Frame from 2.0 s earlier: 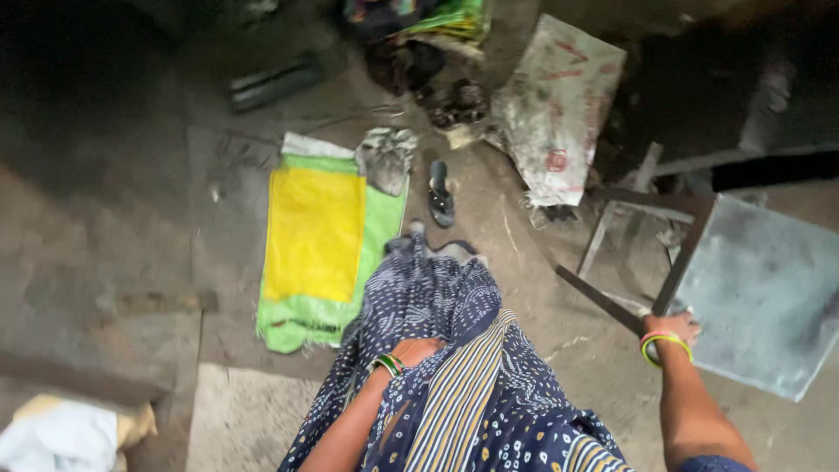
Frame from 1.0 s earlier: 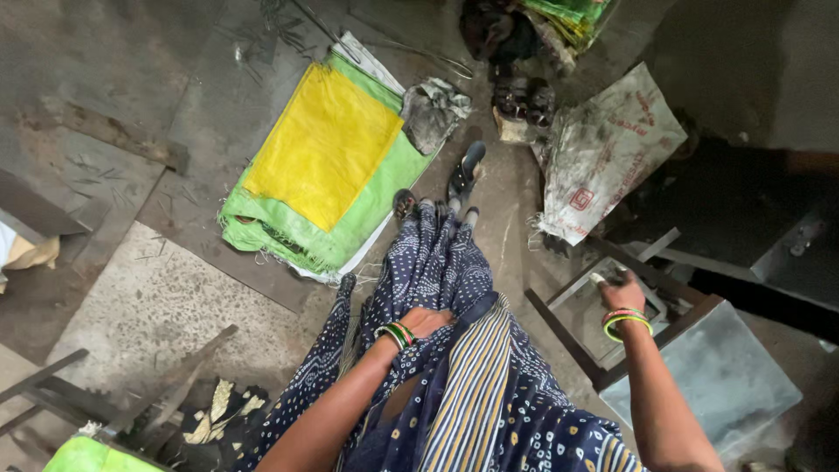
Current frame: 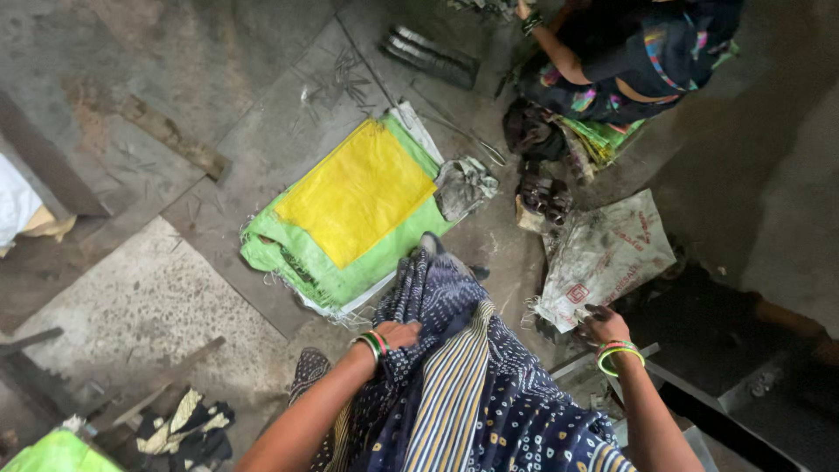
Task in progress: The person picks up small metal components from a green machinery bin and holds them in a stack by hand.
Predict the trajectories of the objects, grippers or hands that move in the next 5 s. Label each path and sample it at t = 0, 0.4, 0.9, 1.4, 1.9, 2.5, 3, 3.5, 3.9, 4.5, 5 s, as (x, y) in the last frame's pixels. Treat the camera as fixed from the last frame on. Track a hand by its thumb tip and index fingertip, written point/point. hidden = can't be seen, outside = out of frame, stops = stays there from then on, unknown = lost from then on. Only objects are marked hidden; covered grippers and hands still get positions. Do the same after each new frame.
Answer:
left hand: (415, 338)/(418, 330) (400, 357)/(406, 380) (412, 341)/(423, 349) (410, 341)/(422, 336) (381, 330)/(398, 301) (380, 302)/(382, 288) (325, 365)/(335, 338) (338, 332)/(341, 301) (345, 287)/(346, 250) (408, 201)/(394, 135) (469, 78)/(452, 70)
right hand: (582, 314)/(584, 302) (585, 309)/(584, 299) (565, 312)/(562, 298) (573, 327)/(575, 312) (576, 306)/(574, 294) (550, 306)/(552, 293) (548, 294)/(552, 279) (530, 288)/(534, 277) (539, 257)/(547, 244) outside outside

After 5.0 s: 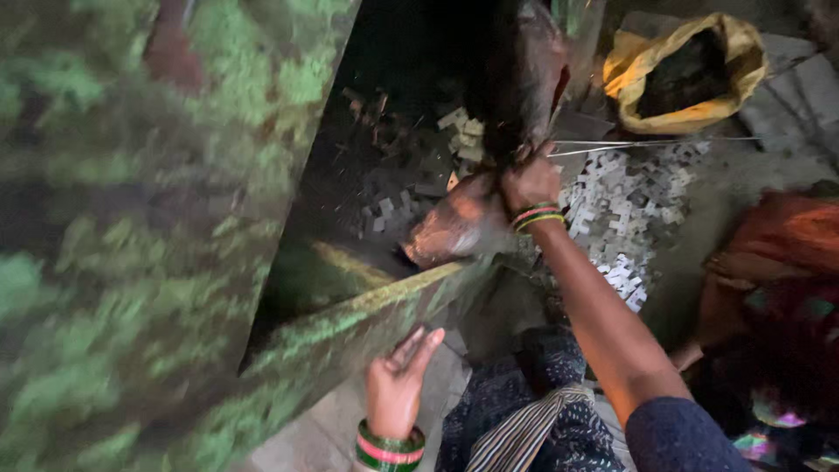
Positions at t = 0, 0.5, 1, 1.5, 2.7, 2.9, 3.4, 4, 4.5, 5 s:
rolled brown sack: (505, 151) (476, 120) (492, 110) (454, 124) (455, 120) (461, 179) stops
stack of notched metal plates: hidden hidden hidden hidden hidden hidden hidden (392, 136) (534, 247) (568, 269)
E-shaped metal plate: hidden hidden hidden hidden hidden hidden hidden hidden (579, 252) (633, 292)
left hand: (433, 344)/(427, 336) (420, 324)/(415, 317) (434, 322)/(421, 310) (442, 328)/(436, 328) (442, 333)/(414, 324) (485, 350)/(449, 321) (521, 315)/(520, 299) (478, 287)/(475, 275) (530, 250)/(530, 238) (555, 270)/(557, 251)
right hand: (514, 158)/(551, 145) (499, 143)/(534, 129) (494, 121)/(527, 103) (468, 134)/(491, 114) (467, 132)/(468, 122) (459, 139)/(480, 110) (389, 122)/(374, 113) (417, 131)/(413, 111) (603, 265)/(597, 223) (658, 311)/(655, 271)

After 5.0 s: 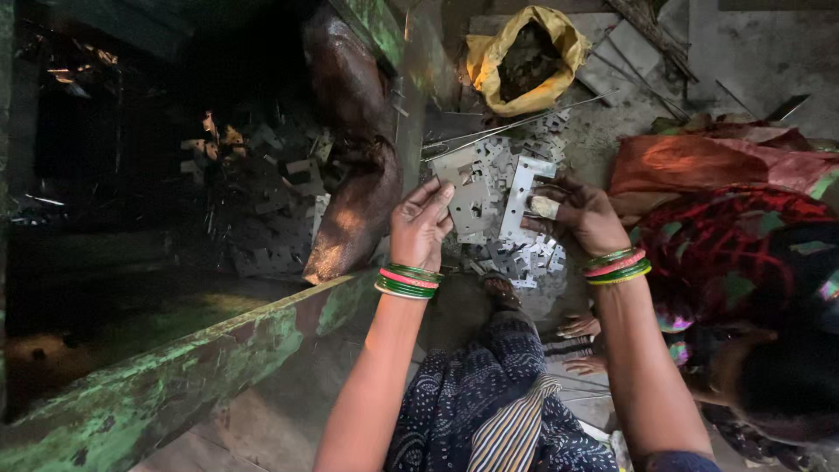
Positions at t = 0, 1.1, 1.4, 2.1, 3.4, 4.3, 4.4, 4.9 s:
stack of notched metal plates: (461, 190) (450, 205) (440, 207) (430, 208) (431, 181) (458, 174) (454, 177) (472, 173)
E-shaped metal plate: (527, 201) (458, 207) (448, 209) (498, 161) hidden hidden hidden hidden
left hand: (449, 192)/(450, 179) (403, 168)/(479, 161) (406, 175)/(463, 162) (402, 185)/(432, 173) (410, 169)/(427, 165) (456, 172)/(448, 165) stops
right hand: (548, 207)/(540, 178) (501, 220)/(501, 210) (487, 224)/(485, 217) (532, 175)/(530, 169) (355, 123)/(357, 111) (496, 137)/(486, 112) (497, 150)/(493, 127) (544, 160)/(538, 147)

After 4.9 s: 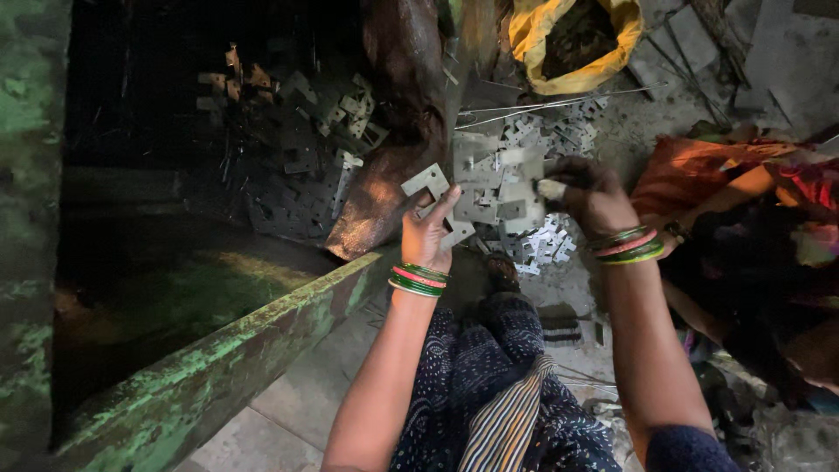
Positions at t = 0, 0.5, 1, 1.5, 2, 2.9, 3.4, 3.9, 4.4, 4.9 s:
stack of notched metal plates: (475, 190) (491, 193) (472, 199) (465, 229) (443, 231) (456, 248) (439, 223) (437, 186) (459, 195) (453, 193)
E-shaped metal plates, small bunch: hidden hidden hidden hidden hidden hidden (388, 84) (496, 157) (533, 194) (594, 86)
left hand: (457, 193)/(448, 186) (482, 203)/(483, 186) (441, 201)/(452, 190) (475, 242)/(469, 228) (449, 227)/(457, 214) (457, 229)/(461, 216) (444, 218)/(447, 209) (451, 187)/(439, 171) (470, 188)/(454, 170) (453, 174)/(457, 167)
right hand: (549, 187)/(546, 172) (533, 190)/(531, 173) (514, 191)/(513, 179) (367, 145)/(361, 128) (338, 134)/(344, 133) (309, 138)/(297, 131) (420, 84)/(409, 70) (513, 172)/(516, 146) (544, 212)/(548, 185) (637, 126)/(646, 119)

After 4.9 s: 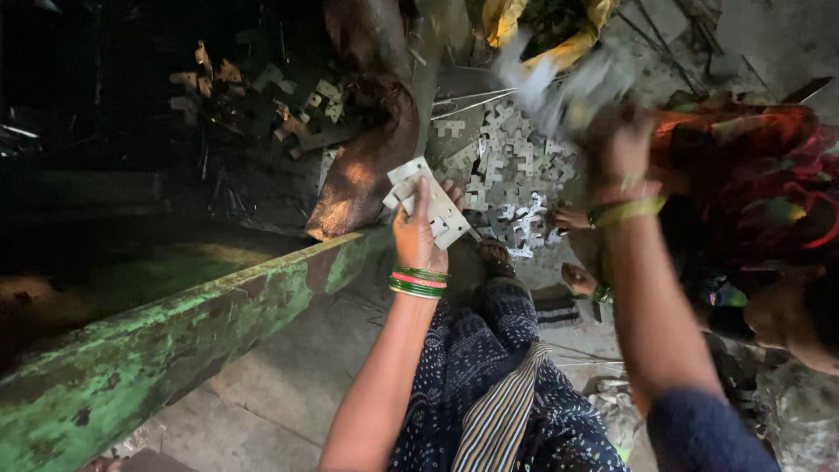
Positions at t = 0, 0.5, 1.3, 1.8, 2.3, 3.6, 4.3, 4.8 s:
stack of notched metal plates: (427, 202) (444, 197) (456, 225) (424, 209) (414, 194) (378, 180) (399, 197) (382, 194)
left hand: (424, 182)/(429, 176) (428, 185)/(446, 166) (416, 196)/(460, 194) (385, 190)/(433, 187) (375, 175)/(412, 167) (336, 181)/(364, 160) (379, 185)/(388, 178) (333, 191)/(357, 169)
right hand: (605, 115)/(613, 107) (545, 138)/(549, 122) (422, 110)/(417, 84) (383, 90)/(383, 76) (438, 174)/(408, 153) (356, 123)/(349, 103) (315, 118)/(325, 109) (372, 159)/(346, 153)

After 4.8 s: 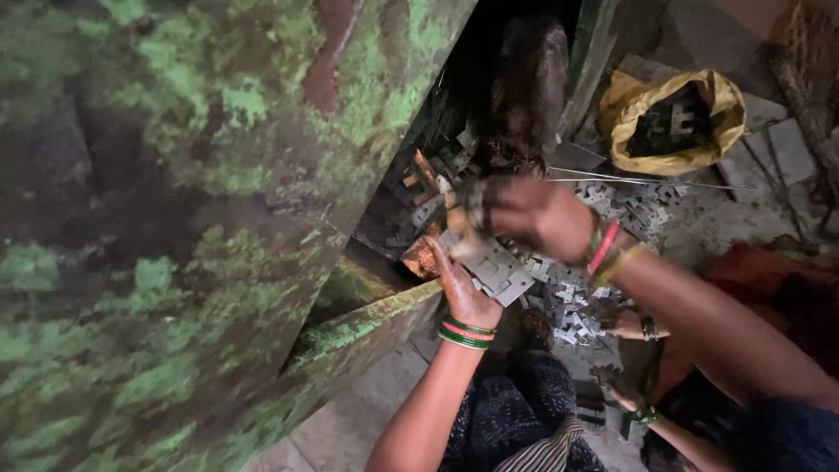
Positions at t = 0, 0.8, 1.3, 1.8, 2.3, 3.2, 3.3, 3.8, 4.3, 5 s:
stack of notched metal plates: (488, 262) (502, 270) (499, 254) (517, 240) (511, 271) (493, 247) (492, 229) (516, 243) (523, 242) (546, 267)
E-shaped metal plate: hidden hidden (472, 115) (687, 96) hidden hidden hidden hidden hidden hidden
left hand: (439, 240)/(470, 224) (500, 255)/(506, 250) (496, 244)/(503, 234) (491, 231)/(515, 211) (514, 266)/(516, 248) (457, 234)/(482, 218) (444, 228)/(485, 209) (497, 233)/(509, 224) (526, 243)/(520, 222) (551, 269)/(543, 243)
right hand: (501, 229)/(479, 216) (410, 84)/(407, 64) (513, 116)/(509, 100) (710, 84)/(710, 78) (458, 168)/(451, 155) (540, 230)/(541, 217) (542, 276)/(525, 241) (572, 215)/(567, 196) (576, 248)/(560, 222) (594, 290)/(591, 261)

